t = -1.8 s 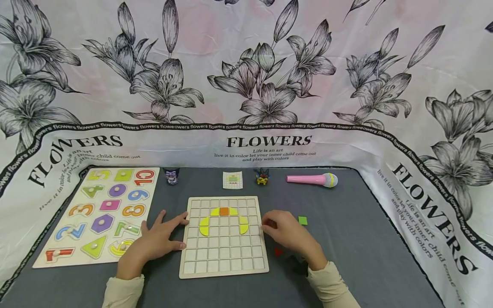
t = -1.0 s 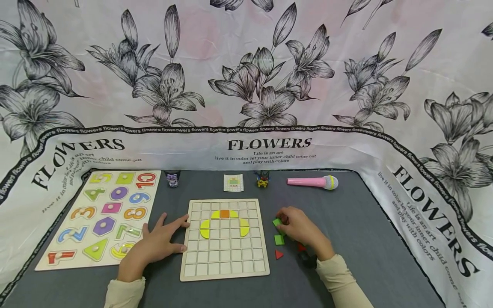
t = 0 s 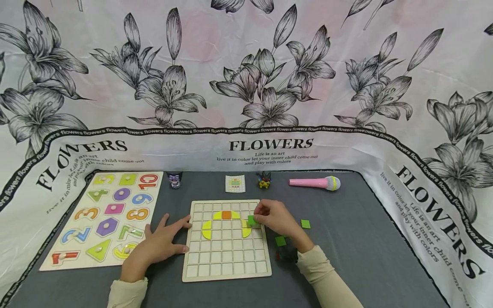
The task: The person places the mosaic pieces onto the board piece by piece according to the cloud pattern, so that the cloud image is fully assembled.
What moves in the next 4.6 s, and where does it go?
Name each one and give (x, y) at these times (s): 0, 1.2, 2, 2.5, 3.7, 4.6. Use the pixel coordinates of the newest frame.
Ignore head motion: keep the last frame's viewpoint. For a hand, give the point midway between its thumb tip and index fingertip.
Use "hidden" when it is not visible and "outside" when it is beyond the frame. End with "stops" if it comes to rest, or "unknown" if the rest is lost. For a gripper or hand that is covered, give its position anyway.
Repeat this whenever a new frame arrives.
green square tile: (252, 221) (217, 223) stops
green square tile: (306, 224) (306, 224) (306, 224) hidden (297, 219) (250, 215)
right hand: (258, 216) (223, 220) (238, 217) (275, 212) (303, 217) (257, 212)

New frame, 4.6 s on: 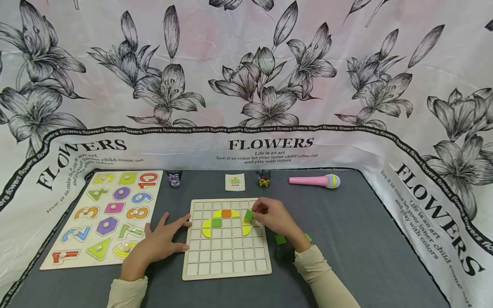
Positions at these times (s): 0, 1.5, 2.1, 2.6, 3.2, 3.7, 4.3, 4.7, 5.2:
green square tile: (249, 216) (227, 223) stops
green square tile: (285, 231) (285, 231) (285, 230) (285, 230) (286, 230) (272, 223) (246, 221) (236, 223) (235, 223)
right hand: (256, 213) (235, 220) (267, 219) (284, 228) (288, 228) (276, 219) (251, 217) (242, 219) (242, 219)

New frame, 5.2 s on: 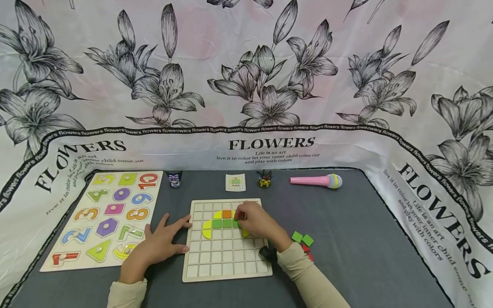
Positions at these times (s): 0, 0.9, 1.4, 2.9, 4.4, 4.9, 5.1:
green square tile: (281, 241) (281, 241) (280, 240) (249, 227) (237, 233) stops
right hand: (243, 220) (267, 223) (283, 236) (257, 223) (247, 229) (277, 227) (289, 229)

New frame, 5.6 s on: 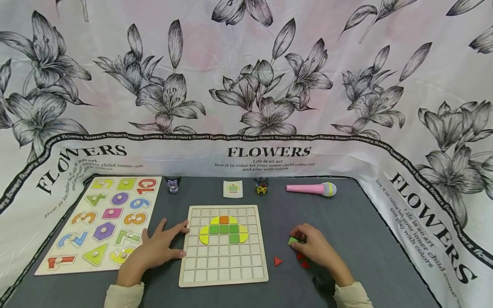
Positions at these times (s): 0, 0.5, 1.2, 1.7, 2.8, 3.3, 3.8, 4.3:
green square tile: (293, 242) (291, 241) (256, 233) (231, 233) (224, 239) stops
right hand: (293, 240) (294, 236) (262, 228) (237, 229) (242, 234) (280, 234) (301, 246) (299, 243)

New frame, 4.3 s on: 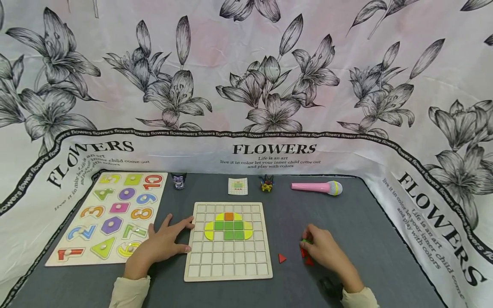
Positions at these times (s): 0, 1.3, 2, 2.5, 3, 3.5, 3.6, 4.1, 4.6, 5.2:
green square tile: (307, 239) (235, 230) (218, 235) stops
red triangle tile: (282, 258) (282, 258) (282, 258) (282, 258) (282, 258) (281, 258) (280, 259) (277, 256) (270, 245) (238, 238)
right hand: (304, 241) (241, 226) (224, 231) (227, 231) (267, 238) (282, 258) (281, 258) (278, 254) (274, 242) (243, 235)

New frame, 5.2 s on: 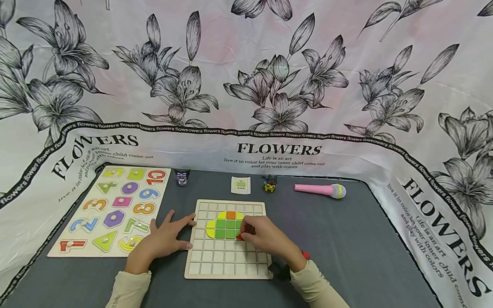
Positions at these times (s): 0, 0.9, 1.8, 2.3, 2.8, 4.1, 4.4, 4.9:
red triangle tile: (240, 237) (219, 246) stops
red triangle tile: (306, 255) (306, 255) (306, 255) (306, 256) (306, 256) (296, 241) (279, 237) (251, 240)
right hand: (245, 234) (224, 242) (230, 240) (274, 239) (306, 247) (294, 245) (277, 239) (253, 237)

